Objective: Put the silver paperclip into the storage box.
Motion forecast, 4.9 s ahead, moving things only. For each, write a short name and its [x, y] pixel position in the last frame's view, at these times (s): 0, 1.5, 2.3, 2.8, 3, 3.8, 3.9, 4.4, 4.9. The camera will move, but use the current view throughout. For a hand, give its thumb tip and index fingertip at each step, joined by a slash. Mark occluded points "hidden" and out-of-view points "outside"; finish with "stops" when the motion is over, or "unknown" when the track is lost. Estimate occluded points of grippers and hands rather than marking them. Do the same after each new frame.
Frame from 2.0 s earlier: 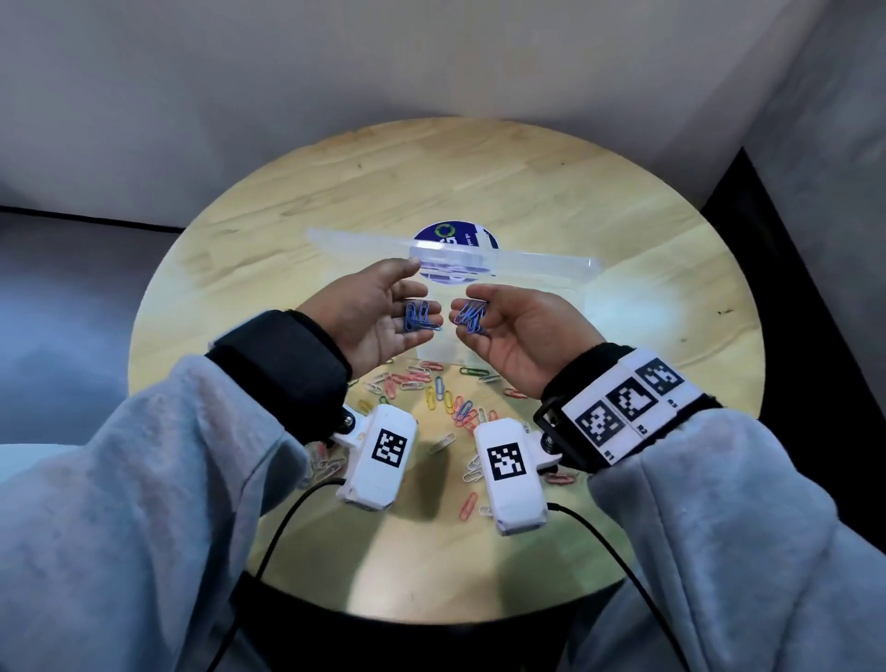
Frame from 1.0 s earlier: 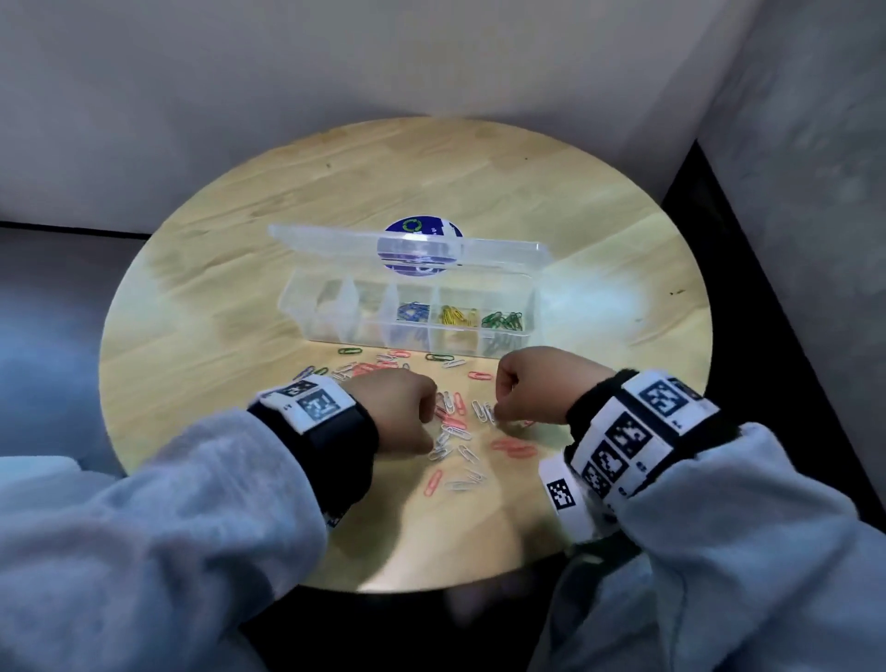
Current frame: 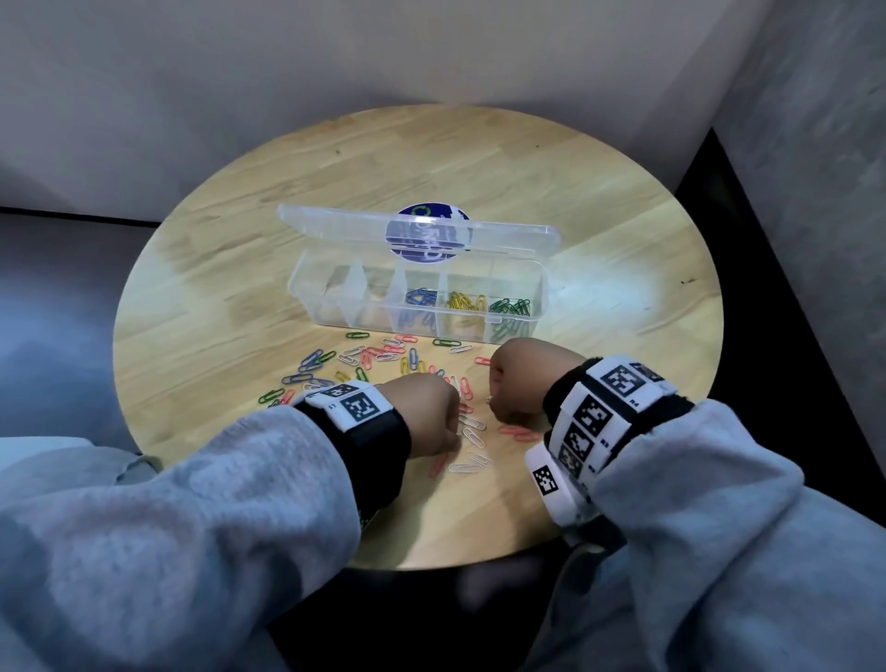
bunch of silver paperclips: hidden hidden hidden [464, 404] [426, 378] [414, 371] [413, 372] hidden hidden
bunch of silver paperclips: hidden [498, 408] [500, 370] [500, 343] [510, 330] [506, 373] [503, 373] hidden hidden
left hand: [458, 431]/[453, 429] [462, 431]/[478, 405] [474, 432]/[470, 428] [468, 407]/[454, 413] [451, 363]/[447, 370] [425, 363]/[421, 349] [433, 365]/[427, 357] [469, 471]/[463, 454] [437, 447]/[426, 439]
right hand: [505, 402]/[502, 406] [504, 413]/[501, 399] [513, 405]/[517, 409] [496, 343]/[502, 334] [500, 323]/[509, 318] [496, 338]/[470, 358] [499, 332]/[468, 357] [491, 433]/[498, 420] [490, 441]/[485, 447]

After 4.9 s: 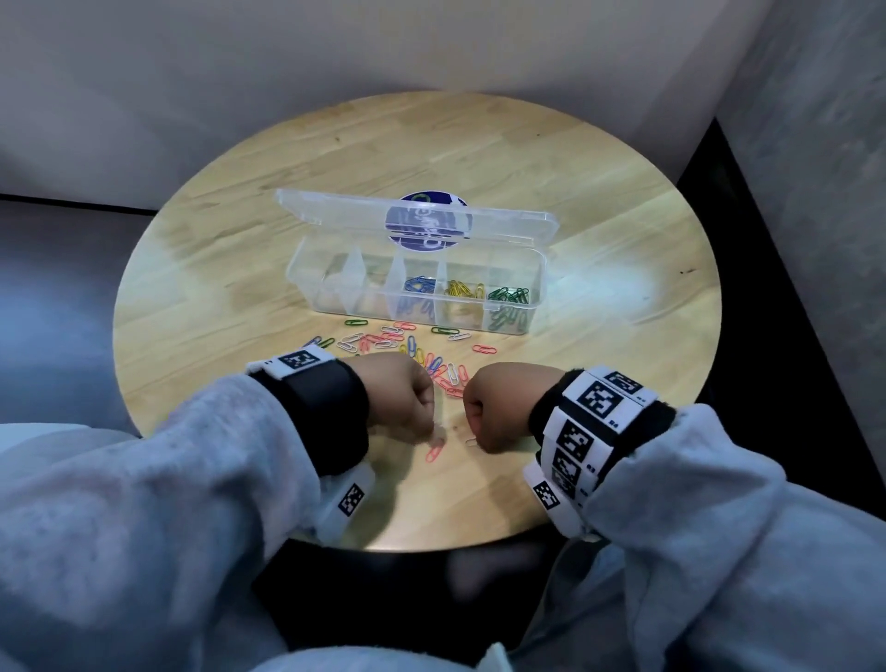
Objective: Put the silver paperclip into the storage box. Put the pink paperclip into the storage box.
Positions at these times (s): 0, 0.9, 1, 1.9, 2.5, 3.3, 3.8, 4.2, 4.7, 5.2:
bunch of silver paperclips: hidden [379, 346] [380, 351] [392, 351] [400, 352] [454, 375] [447, 370] [418, 337] [381, 297] [345, 257]
bunch of silver paperclips: hidden [507, 357] [509, 365] [511, 364] [513, 363] [536, 338] [529, 366] [456, 314] [374, 263] hidden
left hand: [434, 433]/[423, 424] [389, 320]/[388, 333] [392, 329]/[402, 340] [417, 401]/[410, 398] [410, 337]/[424, 332] [457, 375]/[459, 362] [445, 374]/[439, 370] [348, 283]/[343, 283] [341, 267]/[326, 265] [368, 239]/[362, 236]
right hand: [487, 427]/[482, 434] [474, 341]/[480, 344] [459, 349]/[479, 346] [482, 366]/[485, 375] [491, 347]/[485, 348] [493, 319]/[487, 333] [502, 346]/[487, 351] [464, 318]/[431, 296] [377, 265]/[372, 238] [457, 293]/[433, 279]

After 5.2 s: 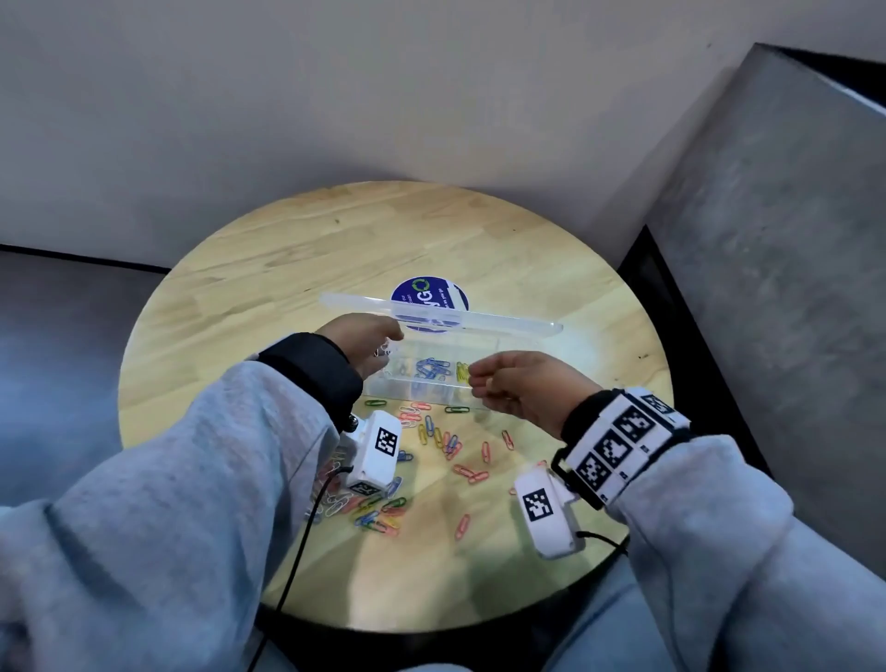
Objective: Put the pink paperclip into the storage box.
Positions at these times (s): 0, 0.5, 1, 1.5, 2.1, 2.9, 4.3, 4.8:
bunch of pink paperclips: hidden hidden hidden hidden hidden [523, 493] [584, 463] [565, 470]
left hand: [402, 334]/[400, 334] [464, 411]/[466, 397] [474, 475]/[467, 457] [466, 468]/[460, 461] [480, 455]/[474, 444] [472, 533]/[457, 513] [487, 482]/[463, 441] [471, 476]/[460, 472]
right hand: [486, 387]/[470, 377] [535, 459]/[530, 442] [516, 490]/[542, 469] [535, 486]/[542, 469] [533, 506]/[543, 507] [522, 490]/[528, 491] [566, 427]/[568, 443] [542, 445]/[551, 455]

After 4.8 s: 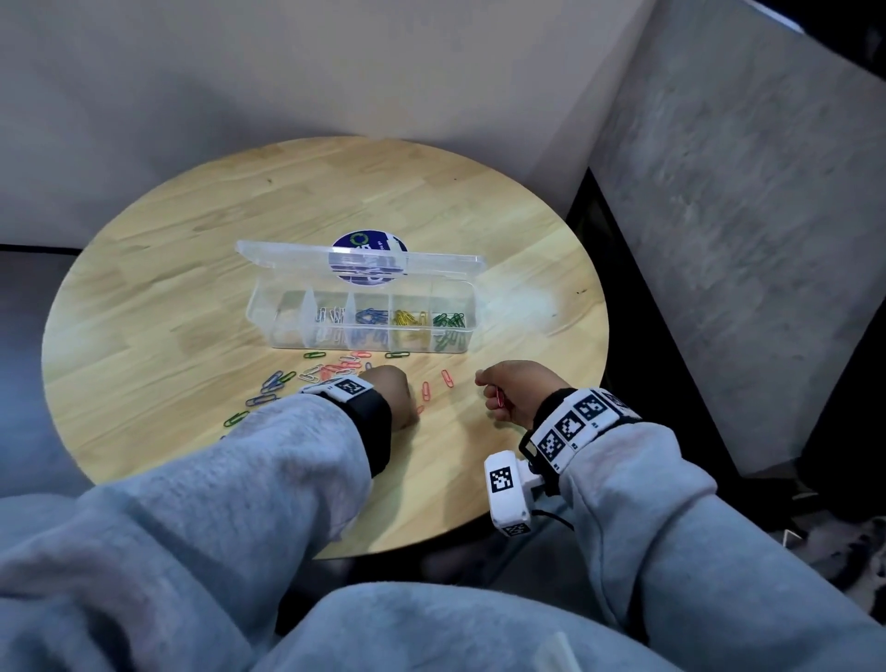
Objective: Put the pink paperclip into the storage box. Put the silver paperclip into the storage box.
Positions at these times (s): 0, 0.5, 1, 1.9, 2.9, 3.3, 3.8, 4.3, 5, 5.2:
bunch of pink paperclips: hidden [392, 387] [320, 338] [280, 362] [238, 291] [256, 295] [258, 316] [258, 316] hidden hidden
bunch of pink paperclips: [498, 398] [429, 390] [433, 391] [440, 392] [292, 302] [269, 296] [269, 316] [269, 316] hidden hidden
left hand: [412, 414]/[403, 413] [394, 405]/[379, 406] [315, 340]/[304, 332] [283, 337]/[297, 337] [202, 246]/[240, 265] [197, 231]/[265, 258] [239, 373]/[234, 372] [259, 428]/[264, 413] [262, 424]/[256, 423] [261, 395]/[250, 392]
right hand: [476, 377]/[483, 385] [433, 387]/[456, 383] [428, 385]/[444, 386] [438, 389]/[465, 402] [298, 309]/[277, 297] [285, 304]/[272, 281] [308, 352]/[293, 352] [294, 426]/[298, 407] [324, 404]/[318, 406] [323, 393]/[316, 396]

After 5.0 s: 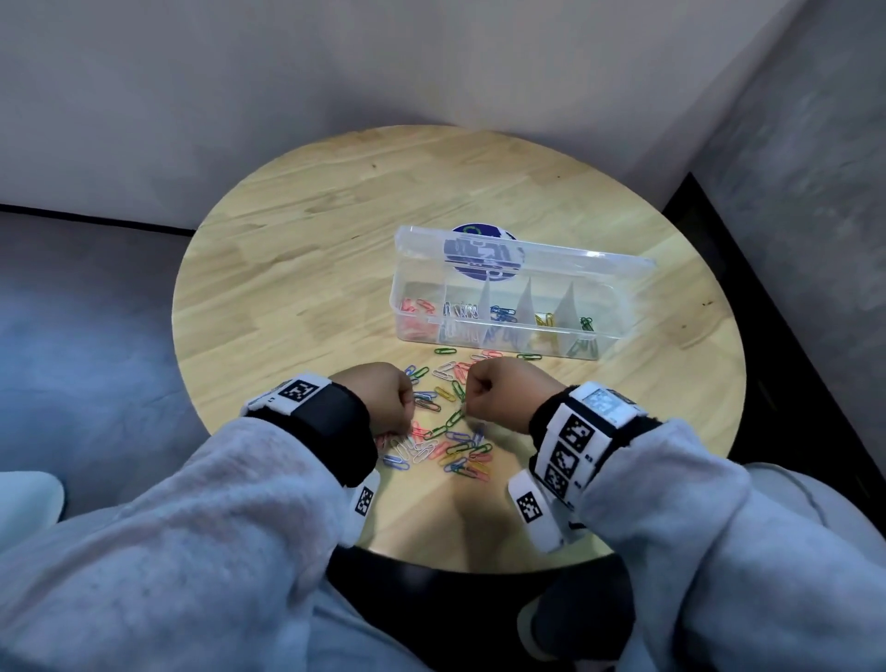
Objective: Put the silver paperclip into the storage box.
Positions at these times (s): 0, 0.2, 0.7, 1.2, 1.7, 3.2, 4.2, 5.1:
bunch of silver paperclips: hidden hidden hidden hidden hidden hidden [358, 351] [393, 362]
left hand: [406, 421]/[405, 420] [414, 391]/[410, 388] [405, 400]/[414, 401] [398, 452]/[407, 439] [415, 441]/[407, 434] [395, 462]/[402, 453] [369, 336]/[371, 337] [420, 344]/[424, 350]
right hand: [474, 405]/[475, 407] [475, 393]/[474, 397] [447, 415]/[450, 410] [434, 453]/[433, 442] [459, 447]/[465, 439] [458, 444]/[450, 431] [508, 390]/[509, 380] [503, 384]/[498, 382]

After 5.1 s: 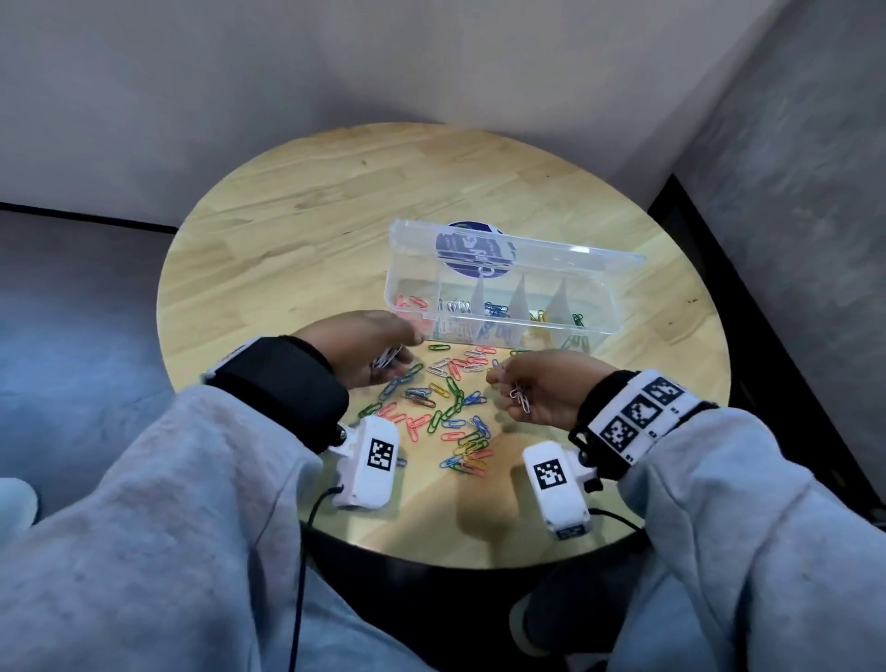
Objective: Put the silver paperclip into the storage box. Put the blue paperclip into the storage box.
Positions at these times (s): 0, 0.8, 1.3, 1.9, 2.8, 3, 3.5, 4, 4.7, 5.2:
bunch of silver paperclips: [388, 358] [455, 304] hidden hidden hidden hidden hidden hidden hidden hidden
bunch of silver paperclips: [521, 400] [465, 305] hidden hidden hidden hidden hidden hidden hidden hidden
small bunch of blue paperclips: hidden hidden hidden hidden hidden [405, 368] [404, 388] [415, 350] hidden hidden
small bunch of blue paperclips: hidden hidden hidden hidden hidden hidden [504, 381] [496, 391] [484, 407] hidden
left hand: [415, 339]/[420, 345] [427, 256]/[454, 239] [374, 380]/[380, 374] [394, 401]/[385, 398] [413, 356]/[402, 357] [409, 381]/[400, 369] [400, 396]/[397, 392] [410, 359]/[404, 347] [429, 378]/[410, 379] [430, 409]/[423, 403]
right hand: [498, 379]/[494, 377] [494, 296]/[470, 270] [469, 388]/[461, 387] [479, 403]/[475, 401] [492, 422]/[474, 412] [495, 425]/[473, 425] [503, 394]/[495, 376] [482, 433]/[487, 424] [488, 407]/[493, 410] [499, 400]/[505, 401]

